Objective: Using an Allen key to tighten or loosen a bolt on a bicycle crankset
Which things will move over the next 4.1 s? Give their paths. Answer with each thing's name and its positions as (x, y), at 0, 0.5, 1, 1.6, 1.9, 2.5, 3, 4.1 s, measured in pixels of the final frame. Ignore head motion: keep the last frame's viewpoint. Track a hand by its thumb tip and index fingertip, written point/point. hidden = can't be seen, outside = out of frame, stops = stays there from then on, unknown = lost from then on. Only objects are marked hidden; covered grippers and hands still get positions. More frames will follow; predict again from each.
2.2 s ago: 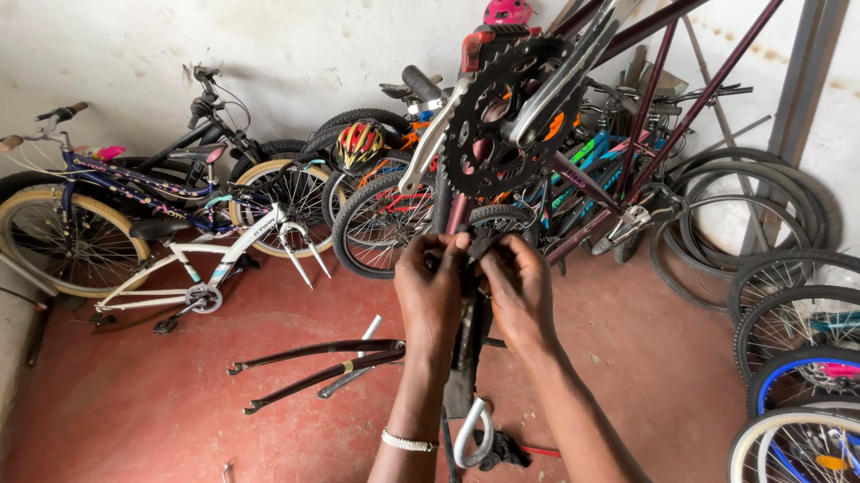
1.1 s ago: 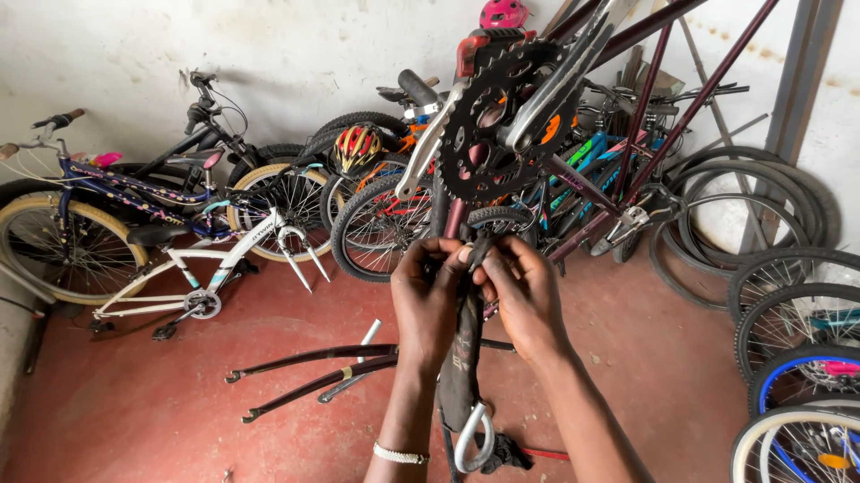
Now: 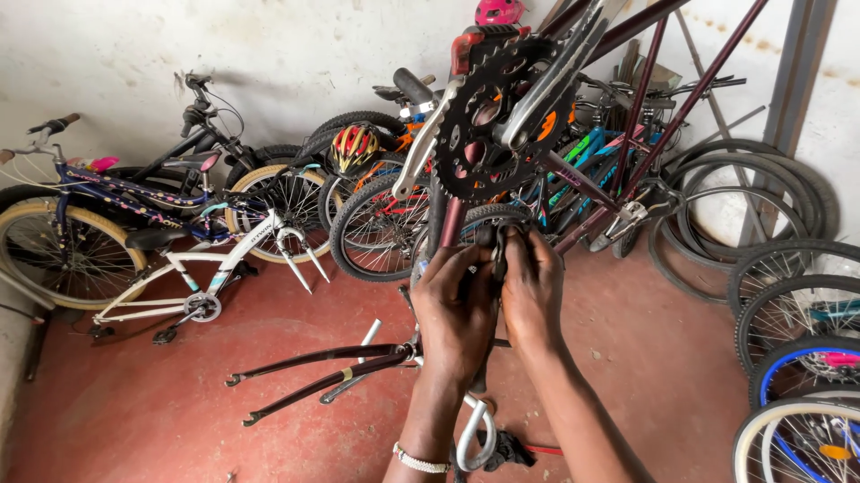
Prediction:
silver Allen key: hidden hidden (467, 344) (462, 337) (460, 334) (457, 328) (441, 322) (438, 323)
dark grey rag: (484, 282) (478, 349) (472, 321) (458, 350) (454, 337) (468, 335) (455, 366) (452, 379)
left hand: (493, 262)/(494, 252) (476, 255)/(480, 245) (486, 260)/(478, 253) (480, 243)/(486, 247) (482, 245)/(482, 246) (422, 247)/(432, 251) (426, 242)/(436, 248) (393, 250)/(437, 241)
right hand: (508, 232)/(497, 244) (489, 249)/(490, 261) (491, 242)/(482, 256) (491, 233)/(480, 249) (488, 232)/(486, 241) (487, 227)/(498, 259) (428, 269)/(431, 260) (439, 268)/(427, 270)

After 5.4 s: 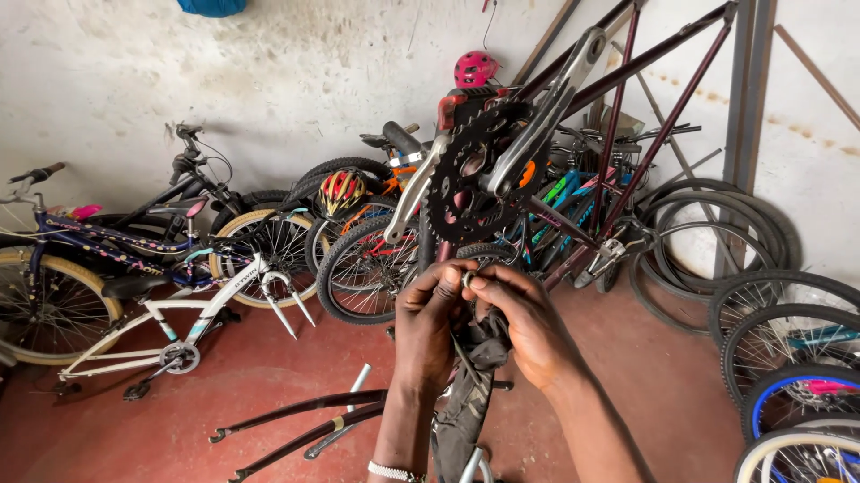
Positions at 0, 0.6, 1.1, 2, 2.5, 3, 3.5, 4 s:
silver Allen key: (464, 358) (496, 331) hidden hidden (592, 245) (628, 212) (608, 223) (594, 217)
dark grey rag: (470, 386) (508, 360) (556, 318) (553, 339) (593, 313) (634, 301) (623, 331) (617, 333)
small metal crank bolt: (468, 279) (503, 258) hidden hidden (523, 200) (534, 201) (526, 187) (529, 181)
left hand: (461, 265)/(477, 263) (502, 241)/(510, 241) (534, 227)/(532, 218) (512, 215)/(516, 205) (516, 203)/(515, 201) (529, 209)/(527, 202) (520, 198)/(518, 191) (525, 194)/(528, 195)
right hand: (475, 280)/(468, 288) (509, 259)/(505, 267) (536, 236)/(532, 248) (536, 281)/(511, 268) (626, 226)/(591, 243) (681, 220)/(650, 217) (637, 251)/(628, 226) (626, 248)/(622, 231)

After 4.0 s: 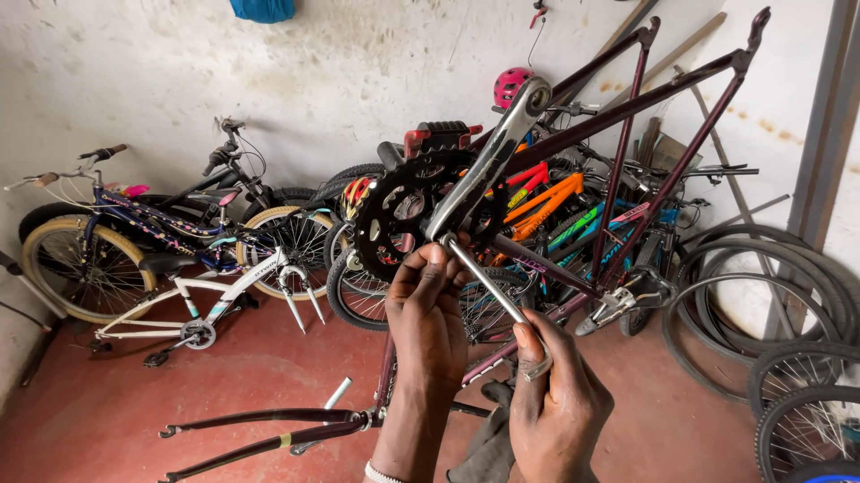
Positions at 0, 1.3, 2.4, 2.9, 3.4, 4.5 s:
silver Allen key: (497, 294) (485, 291) (487, 300) (488, 314) (487, 308) (493, 296)
dark grey rag: (489, 436) (471, 443) outside outside outside (467, 450)
left hand: (439, 254)/(442, 255) (431, 250)/(443, 256) (460, 271)/(486, 248) (463, 266)/(468, 265) (466, 275)/(475, 255) (461, 260)/(472, 249)
right hand: (523, 337)/(527, 315) (501, 329)/(508, 307) (500, 354)/(489, 351) (504, 370)/(536, 338) (498, 358)/(491, 365) (493, 316)/(498, 290)

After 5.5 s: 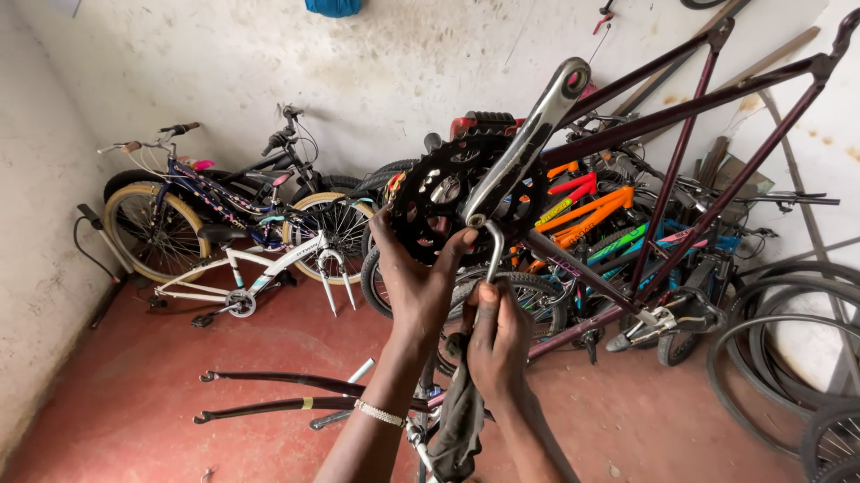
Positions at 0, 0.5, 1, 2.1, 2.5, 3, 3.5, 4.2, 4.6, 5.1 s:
silver Allen key: (492, 268) (496, 265) (505, 261) (506, 264) (554, 275) (524, 257) (492, 255) (485, 243) (488, 251) (470, 277)
dark grey rag: (458, 409) (460, 408) (467, 411) (470, 412) (472, 403) (448, 441) (448, 441) hidden hidden hidden
left hand: (469, 230)/(410, 208) (475, 228)/(420, 223) (474, 229)/(421, 220) (474, 228)/(422, 225) (430, 232)/(387, 236) (486, 299)/(498, 317) (491, 270)/(498, 260) (492, 254)/(493, 246) (417, 207)/(399, 207) (391, 229)/(384, 226)
right hand: (490, 291)/(476, 308) (492, 290)/(483, 307) (499, 284)/(490, 302) (500, 287)/(491, 306) (543, 292)/(518, 306) (520, 272)/(503, 286) (495, 297)/(486, 301) (497, 276)/(482, 277) (483, 273)/(474, 265) (468, 271)/(454, 277)

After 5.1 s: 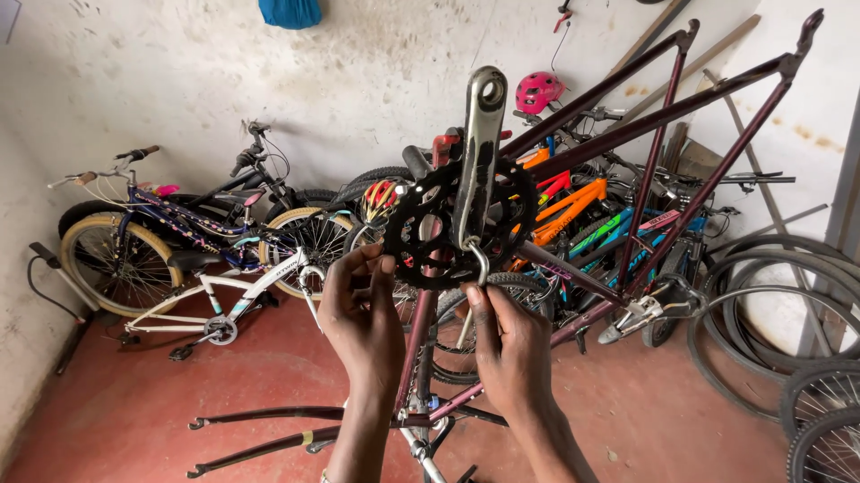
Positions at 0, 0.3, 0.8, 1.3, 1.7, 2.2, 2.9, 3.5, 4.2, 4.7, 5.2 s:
silver Allen key: (473, 301) (460, 306) (445, 305) (424, 281) (394, 259) (434, 223) (469, 244) (434, 278) (496, 271) (541, 266) (550, 281)
left hand: (387, 259)/(379, 255) (386, 255)/(380, 251) (402, 290)/(421, 315) (398, 292)/(393, 301) (296, 246)/(343, 227) (438, 249)/(383, 191) (413, 231)/(407, 210) (401, 266)/(377, 265) (474, 145)/(441, 124) (479, 166)/(503, 133) (472, 250)/(503, 195)
right hand: (472, 295)/(456, 301) (467, 294)/(467, 332) (457, 284)/(435, 292) (468, 281)/(482, 270) (457, 266)/(464, 253) (472, 261)/(479, 253) (470, 253)/(487, 258) (476, 240)/(449, 268) (458, 254)/(475, 280) (502, 253)/(475, 289) (485, 268)/(493, 297)

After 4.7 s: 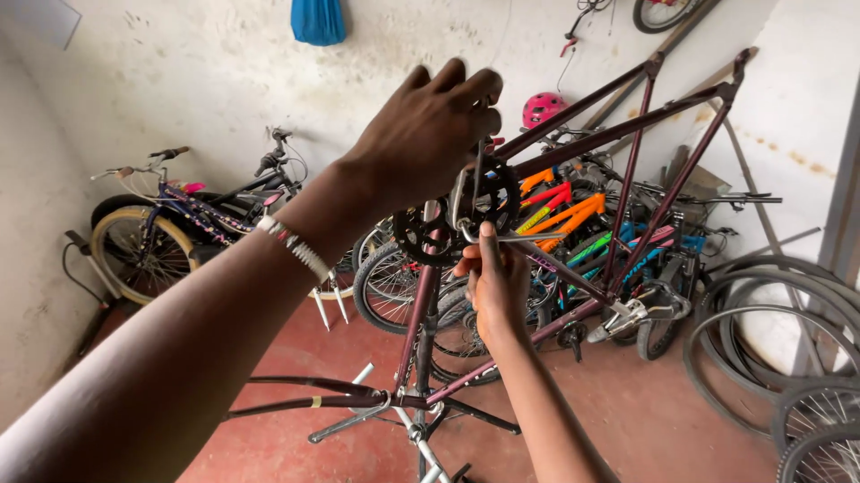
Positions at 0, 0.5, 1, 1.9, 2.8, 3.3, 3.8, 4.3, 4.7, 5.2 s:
silver Allen key: (517, 237) (524, 249) (420, 268) (464, 250) (474, 271) (473, 276) (482, 267) (482, 274) (483, 267) (465, 258)
small metal crank bolt: (464, 224) (462, 226) (461, 227) hidden hidden hidden hidden hidden (447, 229) (440, 225)
left hand: (470, 155)/(487, 131) (465, 222)/(489, 181) (440, 193)/(479, 182) (453, 203)/(468, 201) (460, 240)/(465, 234) (455, 220)/(460, 229) (452, 209)/(454, 225) (460, 230)/(465, 234) (439, 235)/(463, 204) (434, 182)/(473, 183)
right hand: (488, 225)/(466, 255) (474, 236)/(481, 263) (455, 239)/(445, 268) (483, 283)/(476, 276) (498, 295)/(463, 317) (501, 300)/(492, 332) (495, 298)/(494, 324) (466, 307)/(501, 310) (541, 284)/(493, 307) (494, 295)/(482, 296)

